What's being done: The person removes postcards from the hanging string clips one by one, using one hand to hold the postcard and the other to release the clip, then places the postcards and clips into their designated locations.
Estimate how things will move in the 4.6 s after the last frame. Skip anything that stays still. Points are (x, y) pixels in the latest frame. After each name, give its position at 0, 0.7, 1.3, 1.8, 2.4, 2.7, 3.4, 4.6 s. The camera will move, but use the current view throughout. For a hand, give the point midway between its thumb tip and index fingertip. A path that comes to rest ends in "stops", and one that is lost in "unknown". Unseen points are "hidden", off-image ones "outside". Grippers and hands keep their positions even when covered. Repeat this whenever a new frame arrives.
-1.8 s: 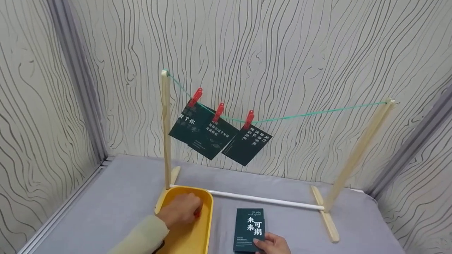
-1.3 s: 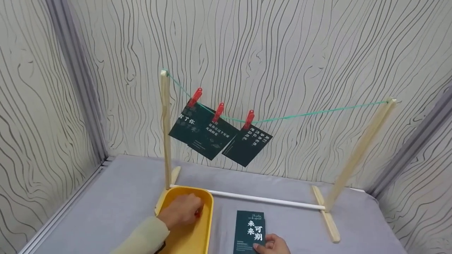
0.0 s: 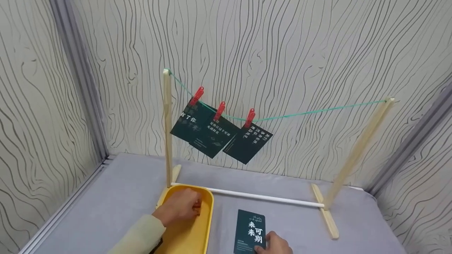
left hand: (205, 215) (211, 214) (214, 208) (225, 193) (231, 176) (234, 164) (242, 145) (254, 123)
right hand: (265, 251) (266, 248) (259, 237) (254, 233) (250, 224) (249, 222) (248, 210) (248, 198)

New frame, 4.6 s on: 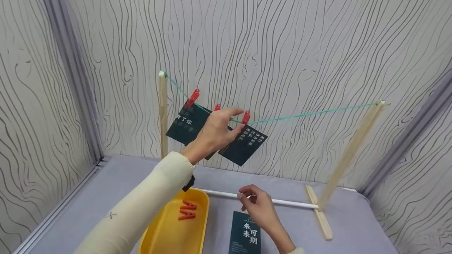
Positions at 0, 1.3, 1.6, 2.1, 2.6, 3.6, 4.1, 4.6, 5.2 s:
dark green postcard with sideways text: (244, 145) (244, 145) (244, 145) (245, 148) (243, 153) (244, 154) (244, 154) (244, 156) (246, 160)
left hand: (249, 125) (257, 124) (258, 125) (259, 126) (259, 127) (259, 127) (258, 127) (258, 128) (261, 125)
right hand: (243, 199) (245, 176) (244, 174) (244, 173) (244, 176) (248, 178) (247, 179) (247, 181) (250, 185)

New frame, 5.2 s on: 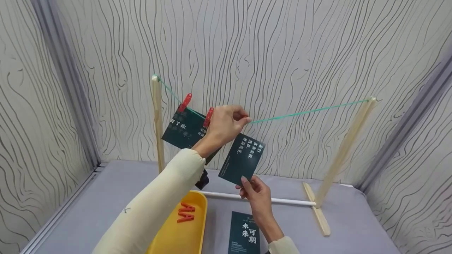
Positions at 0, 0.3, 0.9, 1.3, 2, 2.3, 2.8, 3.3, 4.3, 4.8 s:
dark green postcard with sideways text: (242, 160) (244, 160) (246, 160) (245, 165) (244, 170) (244, 173) (241, 187) (245, 197) (238, 224) (242, 227)
red plastic clothespin: (244, 118) (246, 116) (244, 110) (243, 116) (232, 135) (227, 147) (218, 167) (211, 175) (190, 200) (189, 212)
left hand: (256, 125) (257, 123) (257, 117) (255, 124) (245, 143) (240, 154) (232, 169) (222, 179) (199, 206) (194, 224)
right hand: (247, 185) (248, 185) (251, 186) (250, 189) (251, 194) (251, 197) (250, 209) (254, 221) (250, 244) (254, 246)

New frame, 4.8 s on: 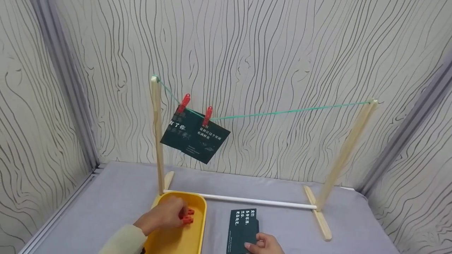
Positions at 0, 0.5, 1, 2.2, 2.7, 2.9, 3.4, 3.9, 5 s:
red plastic clothespin: (188, 214) (187, 226) (188, 229) stops
left hand: (193, 227) (195, 233) (193, 237) (194, 235) (192, 235) (194, 234) (196, 222) (201, 204) (206, 151)
right hand: (254, 250) (256, 252) outside outside outside (264, 253) (263, 248) (256, 243) (243, 222)

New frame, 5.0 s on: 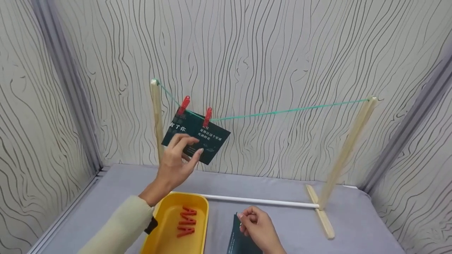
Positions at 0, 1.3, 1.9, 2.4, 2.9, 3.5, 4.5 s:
dark green postcard with planet drawing: (208, 143) (208, 143) (208, 143) (208, 143) (209, 144) (207, 147) (208, 152)
left hand: (207, 152) (214, 126) (215, 119) (222, 117) (220, 116) (221, 117) (221, 124)
right hand: (245, 222) (225, 203) (214, 193) (214, 174) (210, 164) (209, 170) (214, 174)

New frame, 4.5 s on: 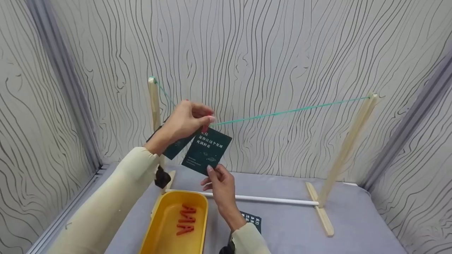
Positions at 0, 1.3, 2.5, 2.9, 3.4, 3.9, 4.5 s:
dark green postcard with planet drawing: (207, 151) (211, 155) (218, 176) (232, 180) (244, 189) (245, 200) (242, 220)
red plastic clothespin: (207, 123) (210, 123) (207, 109) (202, 120) (201, 137) (203, 161) (196, 191)
left hand: (219, 122) (222, 119) (220, 116) (216, 127) (214, 144) (215, 167) (206, 199)
right hand: (213, 173) (218, 175) (228, 195) (241, 199) (253, 209) (253, 220) (254, 239)

